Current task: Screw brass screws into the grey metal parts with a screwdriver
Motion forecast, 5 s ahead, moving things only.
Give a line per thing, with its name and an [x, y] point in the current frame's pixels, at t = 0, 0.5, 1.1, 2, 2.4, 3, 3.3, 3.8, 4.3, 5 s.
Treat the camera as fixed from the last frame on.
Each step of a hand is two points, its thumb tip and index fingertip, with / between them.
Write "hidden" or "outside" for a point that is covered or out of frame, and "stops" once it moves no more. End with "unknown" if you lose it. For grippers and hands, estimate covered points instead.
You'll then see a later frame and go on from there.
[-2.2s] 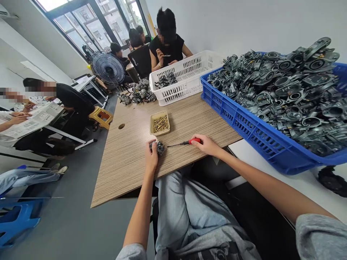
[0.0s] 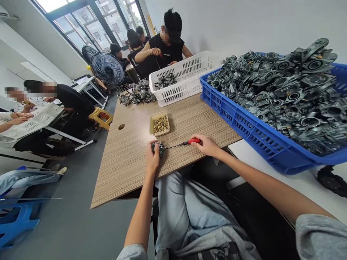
right hand: [191, 143]/[190, 143] [191, 144]/[189, 143] [190, 147]/[187, 146] [190, 150]/[186, 148] [189, 150]/[187, 147] [189, 146]/[187, 145] stops

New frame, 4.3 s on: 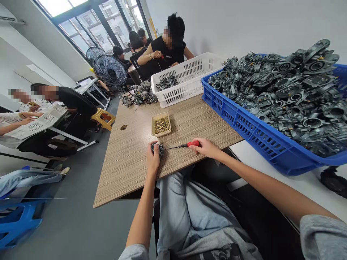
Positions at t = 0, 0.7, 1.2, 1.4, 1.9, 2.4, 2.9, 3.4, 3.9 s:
right hand: [189, 147]/[193, 148] [189, 147]/[192, 149] [190, 151]/[189, 149] [191, 152]/[188, 150] [192, 140]/[195, 148] [190, 140]/[196, 151] [190, 140]/[196, 151] [190, 139]/[196, 151] [189, 146]/[194, 151]

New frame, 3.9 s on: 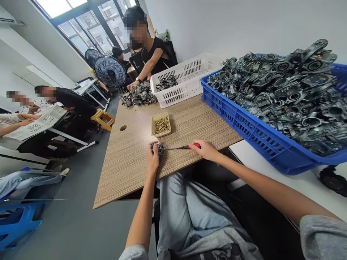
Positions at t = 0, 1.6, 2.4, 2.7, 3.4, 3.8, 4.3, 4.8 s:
right hand: [189, 146]/[194, 151] [189, 144]/[196, 149] [192, 144]/[189, 141] [193, 146]/[187, 141] [193, 146]/[187, 141] [193, 146]/[187, 141] [192, 146]/[187, 142] [191, 147]/[188, 145]

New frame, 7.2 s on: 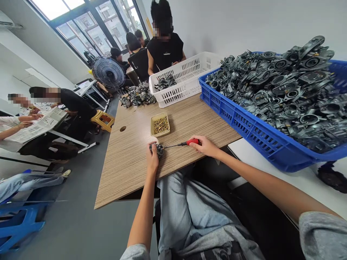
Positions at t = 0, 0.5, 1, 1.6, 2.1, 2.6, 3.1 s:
red-handled screwdriver: [183, 144] [183, 144] [188, 137] stops
grey metal part: [158, 149] hidden hidden [161, 147] [155, 150] [157, 147] [207, 136]
right hand: [188, 144]/[189, 144] [188, 143]/[191, 147] [192, 136]/[194, 141] [193, 140]/[192, 137] [152, 152]/[150, 145] [157, 145]/[161, 146] [203, 119]/[213, 131]

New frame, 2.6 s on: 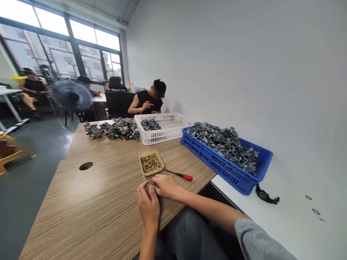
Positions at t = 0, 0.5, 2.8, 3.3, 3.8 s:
grey metal part: [152, 188] [216, 168] hidden outside outside
right hand: [151, 186]/[154, 187] [210, 156]/[215, 165] unknown

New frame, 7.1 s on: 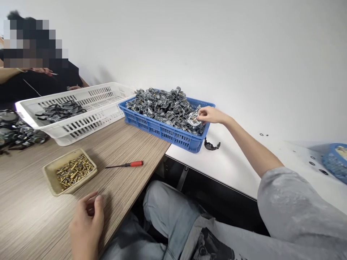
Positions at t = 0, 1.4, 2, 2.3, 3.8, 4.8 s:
red-handled screwdriver: [126, 165] [126, 168] [120, 171] [120, 171] [127, 154] [128, 154]
grey metal part: [194, 119] [94, 202] [85, 210] [88, 203] [110, 176] [110, 176]
left hand: [101, 196]/[97, 195] [111, 195]/[93, 196] [61, 218]/[94, 204] [93, 192]/[94, 202] [75, 168]/[81, 167] [72, 167]/[72, 168]
right hand: [196, 119]/[199, 120] [132, 169]/[132, 163] [83, 232]/[76, 193] [98, 210]/[81, 196] [133, 153]/[136, 157] [133, 153]/[135, 157]

